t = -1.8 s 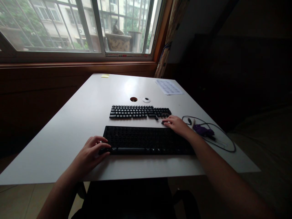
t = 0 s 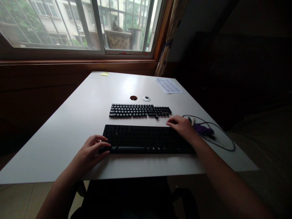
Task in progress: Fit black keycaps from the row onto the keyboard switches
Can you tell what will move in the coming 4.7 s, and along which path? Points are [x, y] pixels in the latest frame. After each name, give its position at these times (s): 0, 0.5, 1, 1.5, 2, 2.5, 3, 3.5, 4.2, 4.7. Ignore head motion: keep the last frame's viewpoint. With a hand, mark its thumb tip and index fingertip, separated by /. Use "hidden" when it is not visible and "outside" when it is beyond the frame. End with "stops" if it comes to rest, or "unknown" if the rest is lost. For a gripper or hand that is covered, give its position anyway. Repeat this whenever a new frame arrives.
small black keycap: [167, 123] [176, 145] [175, 148] [174, 149] hidden hidden hidden [178, 150] stops
right hand: [168, 122]/[168, 123] [178, 148]/[176, 146] [177, 152]/[175, 149] [176, 152]/[174, 151] [178, 155]/[175, 150] [179, 154]/[174, 150] [180, 155]/[174, 151] [185, 155]/[177, 151] [187, 149]/[179, 145] [161, 119]/[158, 116]

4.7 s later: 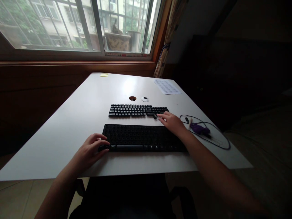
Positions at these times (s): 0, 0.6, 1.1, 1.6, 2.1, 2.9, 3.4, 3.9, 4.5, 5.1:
small black keycap: [155, 117] [156, 119] [159, 126] [168, 145] [168, 146] stops
right hand: [160, 118]/[157, 116] [159, 120]/[156, 118] [161, 128]/[161, 127] [169, 148]/[169, 147] [170, 148]/[169, 146] [170, 149]/[168, 147] [174, 152]/[168, 144] [174, 151]/[168, 144] stops

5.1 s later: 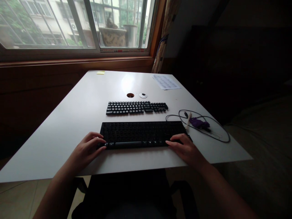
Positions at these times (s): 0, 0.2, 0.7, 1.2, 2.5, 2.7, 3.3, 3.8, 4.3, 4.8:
left hand: [105, 148]/[105, 144] [105, 148]/[105, 144] [105, 148]/[105, 144] [104, 148]/[105, 144] [105, 148]/[105, 144] [105, 147]/[105, 144] [105, 147]/[105, 144] [100, 138]/[103, 135] [108, 113]/[109, 111] [108, 115]/[108, 114]
right hand: [173, 146]/[166, 142] [172, 147]/[166, 141] [174, 149]/[168, 142] [178, 148]/[171, 145] [185, 145]/[179, 142] [184, 145]/[179, 143] [187, 143]/[182, 141] [189, 139]/[185, 137] [187, 135]/[183, 132] [185, 135]/[181, 133]

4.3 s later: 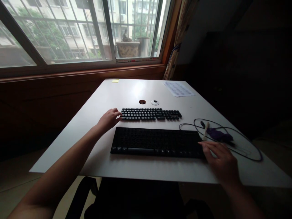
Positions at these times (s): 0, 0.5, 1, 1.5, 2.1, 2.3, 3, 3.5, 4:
wide black keycap: [123, 118] [122, 118] [117, 129] [116, 142] stops
left hand: [122, 118]/[122, 117] [121, 120]/[122, 120] [117, 132]/[116, 131] [116, 144]/[116, 143] [116, 144]/[115, 144] [116, 144]/[116, 143] [117, 143]/[116, 143] [116, 144]/[117, 144] [116, 145]/[119, 144]
right hand: [204, 147]/[199, 144] [202, 147]/[198, 145] [201, 148]/[198, 145] [200, 148]/[196, 146] stops

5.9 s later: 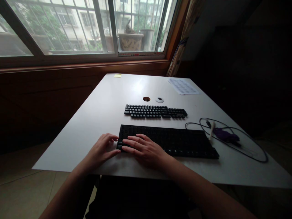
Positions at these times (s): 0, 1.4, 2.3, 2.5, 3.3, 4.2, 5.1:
small black keycap: [132, 116] [132, 116] [132, 116] [132, 116] [132, 116] [131, 115] [130, 122]
left hand: [119, 150]/[118, 141] [118, 149]/[118, 143] [116, 148]/[119, 144] [116, 148]/[117, 142] [118, 148]/[121, 141] [131, 116]/[132, 116] [130, 123]/[129, 123]
right hand: [134, 153]/[122, 149] [135, 154]/[122, 150] [161, 139]/[154, 135] [171, 143]/[164, 138] [159, 157]/[150, 150] [162, 156]/[153, 150] [164, 155]/[156, 149]

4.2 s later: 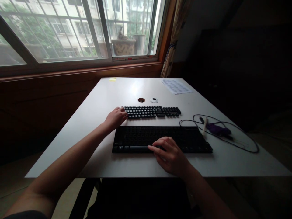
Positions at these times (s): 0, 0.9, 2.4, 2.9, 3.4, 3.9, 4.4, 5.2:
small black keycap: [126, 116] [125, 123] [126, 142] [127, 142] [126, 142] [125, 143] hidden hidden
left hand: [126, 117]/[127, 117] [125, 124]/[125, 124] [125, 144]/[125, 143] [124, 144]/[124, 145] [124, 143]/[124, 144] [117, 135]/[117, 132] [115, 138]/[118, 133] [115, 138]/[118, 133]
right hand: [158, 154]/[148, 148] [159, 153]/[151, 147] [158, 153]/[151, 149] [158, 153]/[150, 149] [158, 153]/[150, 149] [155, 154]/[147, 149] [132, 155]/[121, 150] [134, 154]/[123, 148]

